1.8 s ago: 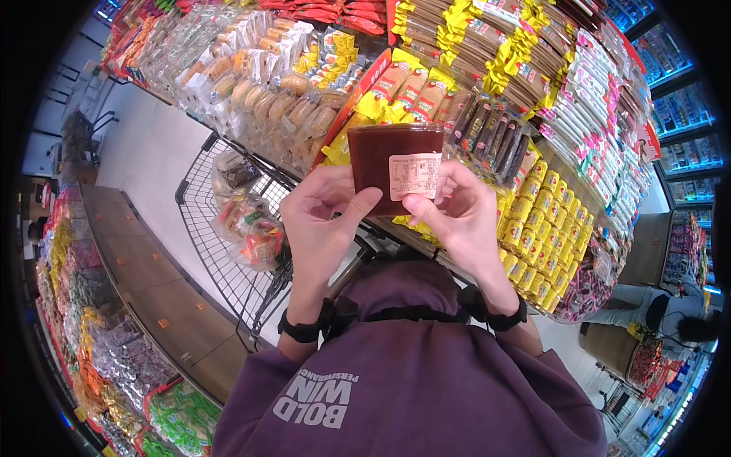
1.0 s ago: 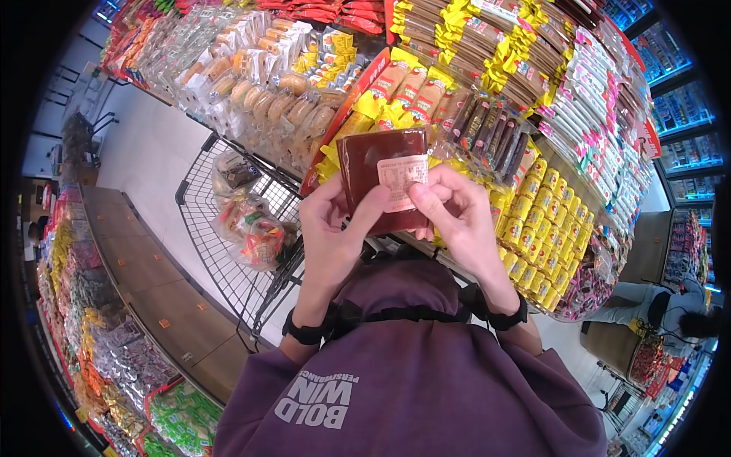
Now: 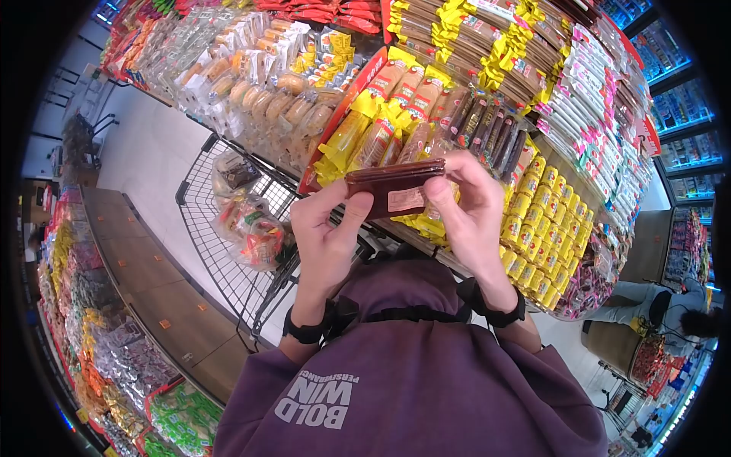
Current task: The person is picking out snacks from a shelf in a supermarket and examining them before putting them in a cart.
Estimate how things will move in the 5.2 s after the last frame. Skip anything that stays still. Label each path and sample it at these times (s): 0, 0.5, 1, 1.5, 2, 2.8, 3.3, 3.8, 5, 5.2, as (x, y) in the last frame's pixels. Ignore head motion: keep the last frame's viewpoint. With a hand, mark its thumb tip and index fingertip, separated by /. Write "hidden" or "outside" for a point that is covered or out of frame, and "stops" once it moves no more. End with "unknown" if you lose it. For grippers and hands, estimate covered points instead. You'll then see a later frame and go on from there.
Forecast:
dark red square hawthorn snack pack: (395, 190) (396, 190) (390, 209) (371, 162) (371, 177) (395, 195) (391, 207) (405, 190) (473, 183) (488, 196)
left hand: (368, 193)/(370, 190) (373, 202)/(368, 184) (378, 208)/(378, 196) (356, 199)/(376, 195) (321, 179)/(315, 154) (368, 201)/(362, 185) (372, 214)/(359, 197) (379, 205)/(369, 189) (458, 203)/(453, 186) (468, 206)/(463, 187)
right hand: (419, 181)/(424, 173) (413, 194)/(420, 178) (407, 212)/(414, 186) (415, 186)/(401, 174) (411, 192)/(406, 180) (415, 198)/(419, 185) (405, 213)/(411, 190) (428, 177)/(430, 159) (479, 216)/(473, 210) (492, 218)/(499, 203)

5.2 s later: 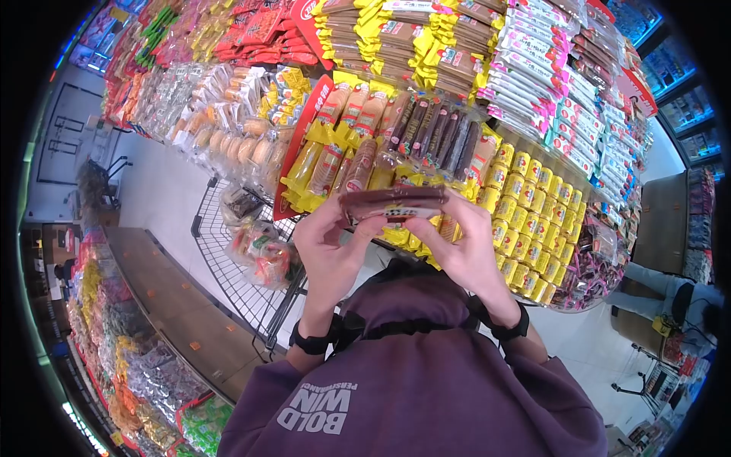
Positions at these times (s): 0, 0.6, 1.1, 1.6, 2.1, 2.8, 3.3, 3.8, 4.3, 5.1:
dark red square hawthorn snack pack: (393, 206) (423, 197) (452, 198) (481, 187) outside outside stops
white and pink wrapped snack bar: (409, 6) (409, 6) (409, 6) (409, 6) (409, 6) (409, 6) (409, 6) outside (366, 9) (297, 253)
left hand: (379, 217)/(372, 201) (419, 203)/(408, 171) (453, 210)/(438, 187) (467, 222)/(460, 200) (454, 210)/(453, 170) (406, 196)/(408, 168) (382, 206)/(389, 193) (358, 238)/(368, 228) (322, 239)/(324, 215) (281, 269)/(270, 253)
right hand: (410, 225)/(416, 208) (449, 218)/(456, 191) (477, 206)/(497, 187) (484, 237)/(497, 170) (568, 4)/outside outside outside outside (396, 12)/outside (313, 260)/(311, 248)

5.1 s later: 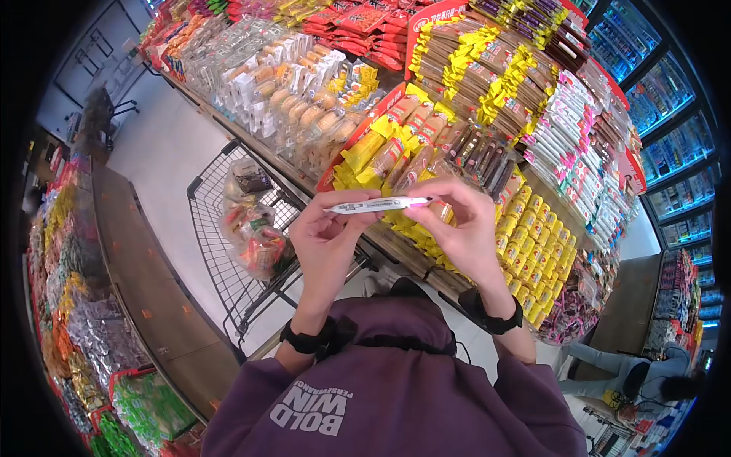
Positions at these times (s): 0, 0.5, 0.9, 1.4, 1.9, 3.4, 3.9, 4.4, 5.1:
white and pink wrapped snack bar: (380, 205) (358, 222) (373, 231) (477, 234) (536, 250) (556, 267) (552, 269) (553, 271) (561, 266)
left hand: (368, 211)/(363, 192) (362, 239)/(330, 200) (382, 243)/(352, 215) (490, 246)/(476, 217) (548, 260)/(544, 238) (567, 271)/(562, 254) (569, 276)/(565, 260) (569, 280)/(568, 261) (571, 275)/(567, 255)
right hand: (408, 209)/(412, 197) (400, 229)/(406, 232) (407, 250)/(415, 240) (500, 249)/(529, 236) (552, 260)/(577, 261) (566, 279)/(583, 263) (563, 283)/(580, 265) (565, 283)/(582, 266) (573, 280)/(588, 264)

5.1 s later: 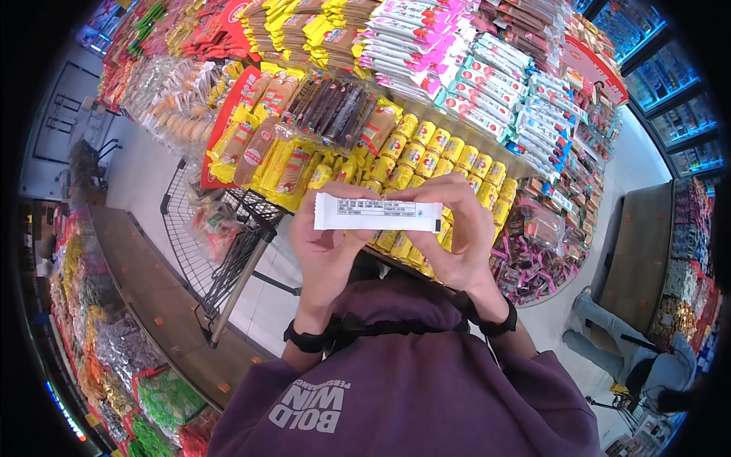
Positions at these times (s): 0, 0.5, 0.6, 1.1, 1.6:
white and pink wrapped snack bar: (378, 213) (388, 215) (392, 216) stops
left hand: (377, 225)/(356, 196) (380, 222)/(359, 199) (383, 224)/(362, 200) (384, 217)/(369, 201) (373, 208)/(372, 202)
right hand: (402, 231)/(415, 203) (406, 231)/(416, 206) (409, 229)/(419, 204) (412, 224)/(413, 214) (416, 219)/(415, 205)

